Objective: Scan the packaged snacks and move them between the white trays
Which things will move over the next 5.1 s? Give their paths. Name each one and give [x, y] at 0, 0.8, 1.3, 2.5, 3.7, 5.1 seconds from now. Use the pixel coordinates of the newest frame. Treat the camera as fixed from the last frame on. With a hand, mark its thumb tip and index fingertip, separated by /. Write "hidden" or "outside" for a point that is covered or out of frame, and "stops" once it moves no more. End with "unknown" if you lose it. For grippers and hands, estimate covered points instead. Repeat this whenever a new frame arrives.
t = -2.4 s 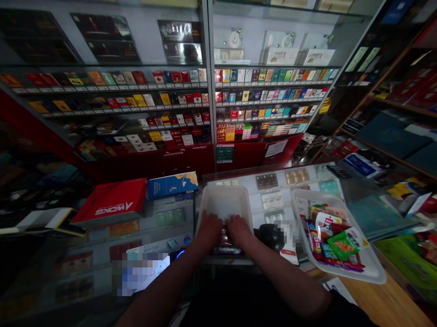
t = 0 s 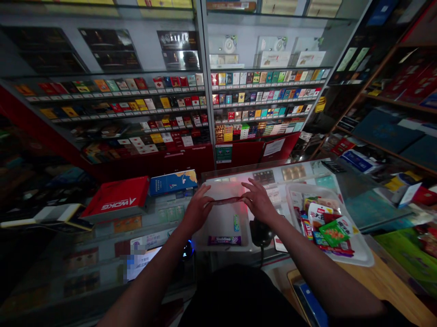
red snack packet: [226, 201] [257, 198] [264, 202] [305, 206] [324, 218] [324, 218]
left hand: [212, 202]/[215, 203] [246, 194]/[247, 197] [256, 197]/[258, 200] [305, 203]/[305, 205] [293, 213]/[293, 208] [240, 230]/[231, 218]
right hand: [244, 198]/[240, 199] [280, 193]/[277, 196] [289, 196]/[287, 199] [337, 191]/[330, 190] [310, 192]/[307, 193] [233, 220]/[234, 216]

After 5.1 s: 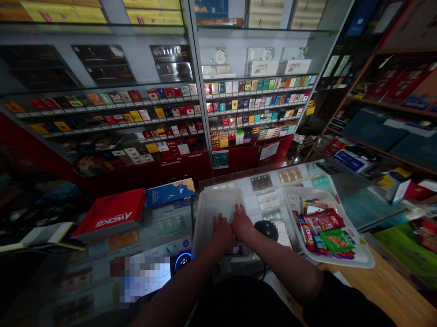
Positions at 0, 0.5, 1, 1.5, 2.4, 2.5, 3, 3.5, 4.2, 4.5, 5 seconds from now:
small green gum pack: hidden hidden hidden hidden [225, 213] [225, 213] [233, 212] [246, 209] [262, 207] stops
left hand: [241, 239]/[232, 227] [236, 237]/[231, 221] [222, 223]/[223, 223] [225, 228]/[224, 229] [215, 218]/[218, 214] [217, 218]/[219, 214] [223, 217]/[226, 214] [240, 212]/[240, 208] [258, 206]/[258, 204] [257, 205]/[258, 206] [256, 207]/[257, 209]
right hand: [234, 229]/[234, 225] [230, 227]/[230, 223] [228, 221]/[226, 221] [230, 230]/[229, 231] [231, 214]/[231, 211] [232, 214]/[231, 212] [242, 212]/[241, 212] [257, 202]/[257, 213] [273, 201]/[275, 211] [274, 201]/[273, 209] [274, 205]/[271, 209]

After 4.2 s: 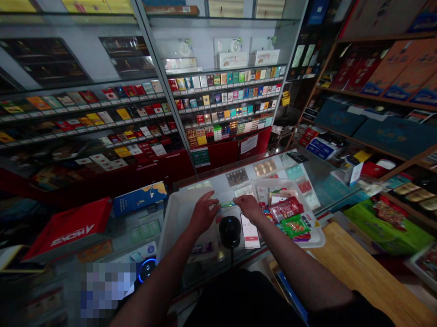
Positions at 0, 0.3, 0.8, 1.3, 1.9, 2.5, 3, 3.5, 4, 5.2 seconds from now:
small green gum pack: [227, 204] [227, 204] [229, 206] [231, 208] [249, 200] [272, 206] [266, 211] [280, 217] stops
purple candy stick pack: [201, 248] [201, 248] [201, 248] [201, 248] [201, 248] [201, 248] [201, 248] [201, 248] [201, 248] [190, 242]
left hand: [218, 205]/[220, 203] [220, 204]/[221, 205] [222, 206]/[223, 207] [223, 206]/[224, 208] [245, 203]/[246, 205] [275, 217]/[276, 219] [279, 225]/[279, 221] [235, 236]/[237, 230] [180, 248]/[183, 238] [183, 243]/[185, 237]
right hand: [233, 198]/[237, 207] [234, 198]/[236, 206] [237, 202]/[236, 206] [239, 203]/[236, 207] [259, 194]/[257, 197] [282, 202]/[278, 204] [278, 203]/[274, 205] [245, 209]/[243, 209] [201, 236]/[199, 231] [196, 234]/[196, 234]

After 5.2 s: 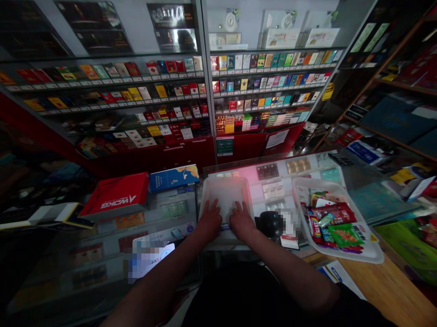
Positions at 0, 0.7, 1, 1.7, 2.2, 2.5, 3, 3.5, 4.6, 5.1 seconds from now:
purple candy stick pack: [225, 227] [225, 218] [226, 211] [242, 198] [255, 200] [257, 200] [257, 202] [264, 201] [333, 221] [345, 240]
left hand: [219, 227]/[220, 222] [217, 216]/[217, 218] [211, 210]/[214, 213] [223, 197]/[226, 198] [237, 197]/[239, 200] [240, 197]/[241, 200] [241, 199]/[243, 202] [248, 197]/[250, 198] [320, 221]/[320, 223] [334, 239]/[333, 235]
right hand: [233, 221]/[231, 220] [233, 216]/[233, 214] [241, 207]/[238, 204] [262, 197]/[259, 199] [275, 199]/[271, 201] [276, 200]/[272, 202] [276, 201]/[272, 203] [283, 199]/[279, 202] [359, 215]/[348, 214] [374, 233]/[364, 230]

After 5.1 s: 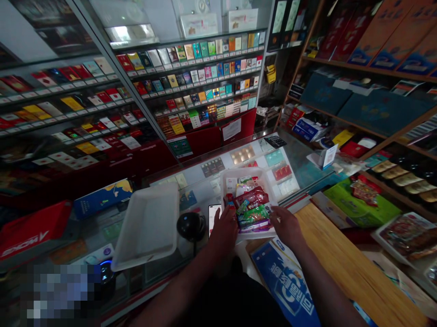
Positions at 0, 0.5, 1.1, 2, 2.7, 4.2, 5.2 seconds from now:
small green gum pack: [244, 206] [244, 206] [244, 206] [244, 206] [244, 206] [241, 200] [201, 201]
left hand: [237, 230]/[240, 225] [233, 244]/[233, 246] [174, 282]/[177, 288] [147, 248]/[147, 247] [197, 280]/[198, 283] [238, 210]/[241, 203] [186, 205]/[189, 197]
right hand: [272, 214]/[268, 213] [270, 216]/[269, 221] [240, 250]/[244, 261] [230, 298]/[231, 304] [240, 280]/[241, 287] unknown

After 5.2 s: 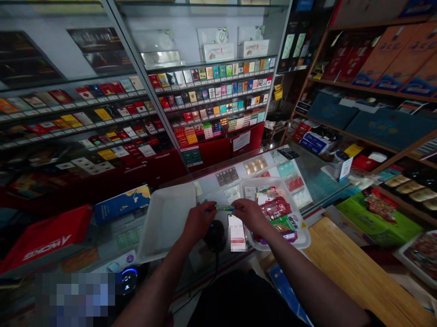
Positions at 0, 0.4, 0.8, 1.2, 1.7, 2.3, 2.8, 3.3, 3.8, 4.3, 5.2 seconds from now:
small green gum pack: [225, 208] [217, 209] [216, 207] [215, 210] [216, 211] [192, 216] [185, 227] [185, 226] [185, 226] [185, 226] hidden
red and brown snack bar: [255, 224] [255, 224] [255, 224] [255, 224] [255, 224] [255, 224] [255, 224] [255, 224] [255, 224] [253, 218] [252, 204]
left hand: [215, 211]/[217, 203] [205, 215]/[209, 212] [209, 220]/[209, 207] [211, 226]/[210, 209] [210, 229]/[208, 209] [181, 228]/[183, 217] [177, 236]/[176, 227] [213, 234]/[212, 219] [242, 218]/[252, 210] [250, 205]/[253, 208] [245, 191]/[248, 194]
right hand: [235, 212]/[232, 208] [226, 210]/[222, 205] [223, 211]/[221, 205] [224, 210]/[224, 200] [223, 211]/[223, 203] [193, 222]/[193, 213] [184, 234]/[185, 227] [227, 220]/[227, 208] [259, 229]/[258, 225] [258, 228]/[255, 220] [268, 211]/[267, 215]

